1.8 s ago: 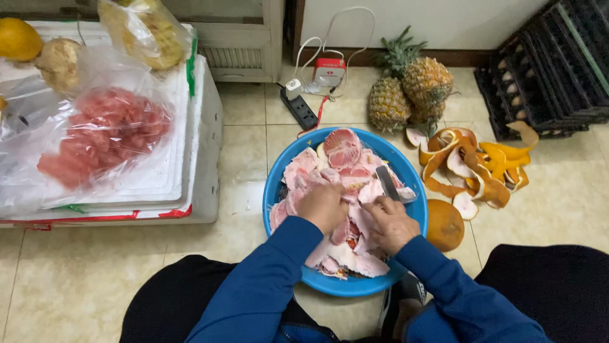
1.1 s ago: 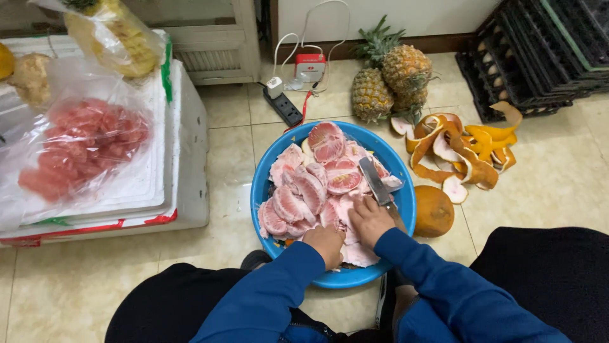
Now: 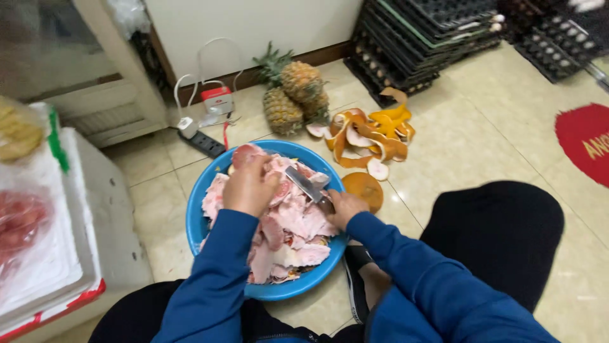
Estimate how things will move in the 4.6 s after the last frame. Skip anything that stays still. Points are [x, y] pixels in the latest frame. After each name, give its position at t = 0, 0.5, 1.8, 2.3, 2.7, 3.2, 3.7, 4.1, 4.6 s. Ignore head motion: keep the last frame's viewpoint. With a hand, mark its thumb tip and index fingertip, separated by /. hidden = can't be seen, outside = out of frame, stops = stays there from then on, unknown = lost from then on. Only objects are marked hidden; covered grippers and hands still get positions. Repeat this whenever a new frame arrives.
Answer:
wooden-handled knife: [319, 198] [328, 211] stops
peeled pink pomelo half: [277, 189] [277, 189] [277, 189] [277, 189] [277, 189] [270, 193] [276, 186] [247, 164] [243, 180]
right hand: [329, 217]/[331, 192] [512, 131]/[526, 104] [424, 179]/[414, 175] [417, 163]/[409, 162] [416, 144]/[414, 143] [281, 220]/[260, 185] [282, 208]/[265, 180] [259, 163]/[247, 150] [262, 182]/[259, 166]

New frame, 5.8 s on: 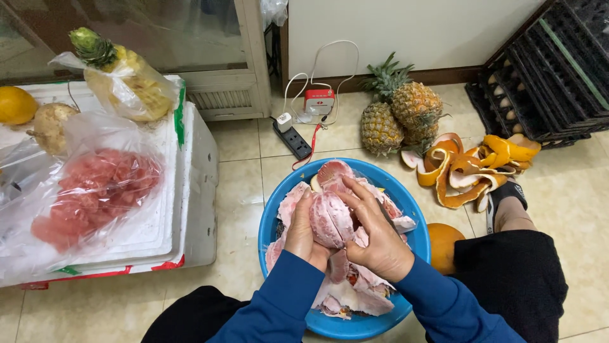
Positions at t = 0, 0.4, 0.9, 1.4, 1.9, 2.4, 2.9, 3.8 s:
peeled pink pomelo half: [330, 219] [336, 214] [346, 216] [339, 208] [349, 206] [351, 208] [349, 206] [355, 206]
left hand: [308, 183]/[310, 190] [331, 192]/[317, 184] [361, 206]/[332, 182] [311, 180]/[318, 182] [349, 195]/[339, 176] [356, 204]/[344, 185] [354, 202]/[337, 187] [350, 203]/[340, 191]
right hand: [351, 244]/[334, 191] [352, 230]/[342, 189] [362, 211]/[354, 205] [340, 219]/[344, 186] [354, 222]/[354, 185] [358, 219]/[355, 182] [360, 208]/[378, 159] [376, 187]/[371, 157]

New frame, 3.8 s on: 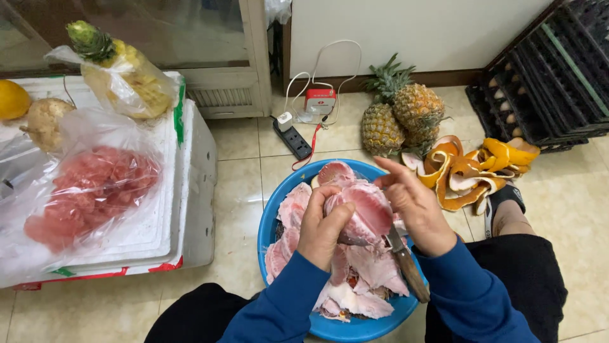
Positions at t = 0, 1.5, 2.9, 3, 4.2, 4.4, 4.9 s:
peeled pink pomelo half: [360, 212] [344, 207] [333, 215] [330, 215] [352, 227] [343, 213] [333, 216]
left hand: [353, 207]/[343, 194] [326, 177]/[327, 176] [307, 183]/[313, 185] [305, 184]/[312, 185] [335, 196]/[340, 213] [317, 188]/[323, 186] [311, 191]/[315, 185]
right hand: [380, 192]/[374, 161] [350, 224]/[349, 188] [349, 242]/[345, 195] [346, 247]/[343, 193] [363, 197]/[356, 188] [347, 209]/[352, 180] [344, 195]/[336, 181]

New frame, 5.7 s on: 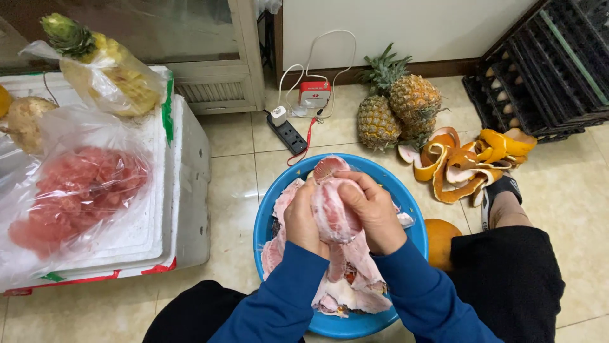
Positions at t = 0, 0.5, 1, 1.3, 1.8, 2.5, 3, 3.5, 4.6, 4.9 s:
peeled pink pomelo half: [334, 211] [342, 218] [317, 201] [322, 195] [332, 197] [331, 203] [327, 207] [338, 206] [330, 207] [333, 208]
left hand: [308, 181]/[316, 181] [341, 203]/[344, 210] [288, 171]/[309, 184] [300, 175]/[309, 171] [331, 179]/[330, 179] [311, 178]/[315, 183] [303, 181]/[311, 182] [337, 188]/[339, 189] [318, 181]/[323, 194] [318, 183]/[324, 196]
right hand: [343, 186]/[338, 179] [335, 180]/[337, 187] [353, 195]/[360, 196] [351, 189]/[357, 177] [345, 194]/[340, 176] [343, 227]/[337, 185] [343, 239]/[333, 182] [352, 214]/[339, 181] [340, 192]/[331, 175] [343, 189]/[332, 174]

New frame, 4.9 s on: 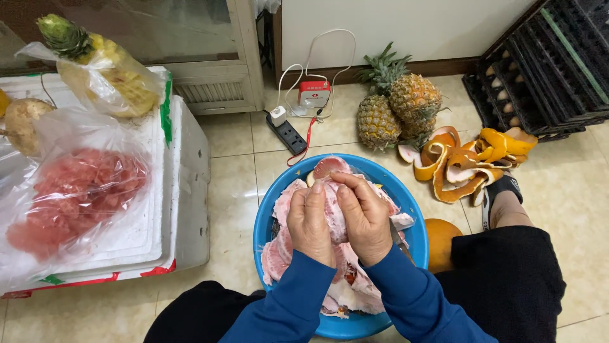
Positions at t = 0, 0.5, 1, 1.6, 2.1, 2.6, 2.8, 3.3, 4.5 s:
peeled pink pomelo half: [333, 211] [336, 209] [342, 200] [343, 205] [342, 204] [344, 208] [343, 207] [341, 212] [358, 221]
left hand: [318, 185]/[324, 198] [310, 180]/[321, 191] [356, 190]/[338, 183] [339, 182]/[328, 174] [334, 185]/[332, 174] [336, 186]/[342, 174] [334, 186]/[338, 172] [325, 187]/[337, 178] [354, 201]/[361, 191]
right hand: [343, 191]/[332, 176] [354, 181]/[340, 173] [343, 181]/[347, 166] [360, 196]/[370, 188] [341, 211]/[345, 182] [350, 209]/[348, 185] [345, 217]/[344, 189] [346, 239]/[342, 189] [358, 203]/[355, 194]

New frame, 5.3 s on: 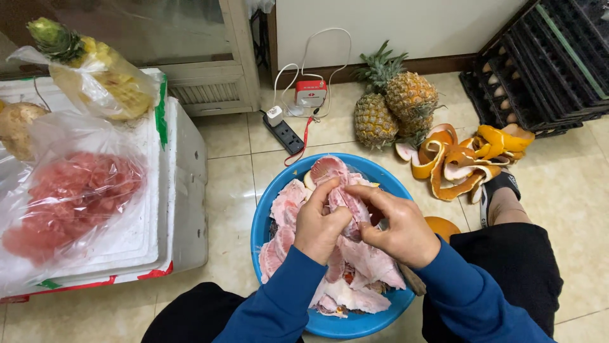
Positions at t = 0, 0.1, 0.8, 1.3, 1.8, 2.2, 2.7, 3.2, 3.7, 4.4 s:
peeled pink pomelo half: [348, 210] [347, 209] [347, 209] [353, 213] [364, 204] [352, 221] [351, 233] stops
peeled pink pomelo half: [328, 171] [328, 171] [328, 171] [328, 171] [328, 171] [328, 171] [328, 171] [325, 168] [363, 139] [406, 200]
left hand: [345, 215]/[339, 180] [344, 216]/[339, 181] [344, 220]/[336, 177] [340, 217]/[330, 172] [356, 202]/[348, 188] [357, 212]/[351, 202] [364, 213]/[357, 195] [303, 160]/[298, 145] [308, 161]/[322, 170] [353, 199]/[325, 155]
right hand: [363, 228]/[347, 186] [362, 231]/[345, 190] [370, 223]/[348, 194] [362, 210]/[352, 180] [369, 180]/[366, 172] [371, 191]/[377, 183] [348, 181]/[357, 160] [325, 173]/[331, 159] [363, 172]/[355, 142] [373, 197]/[368, 166]

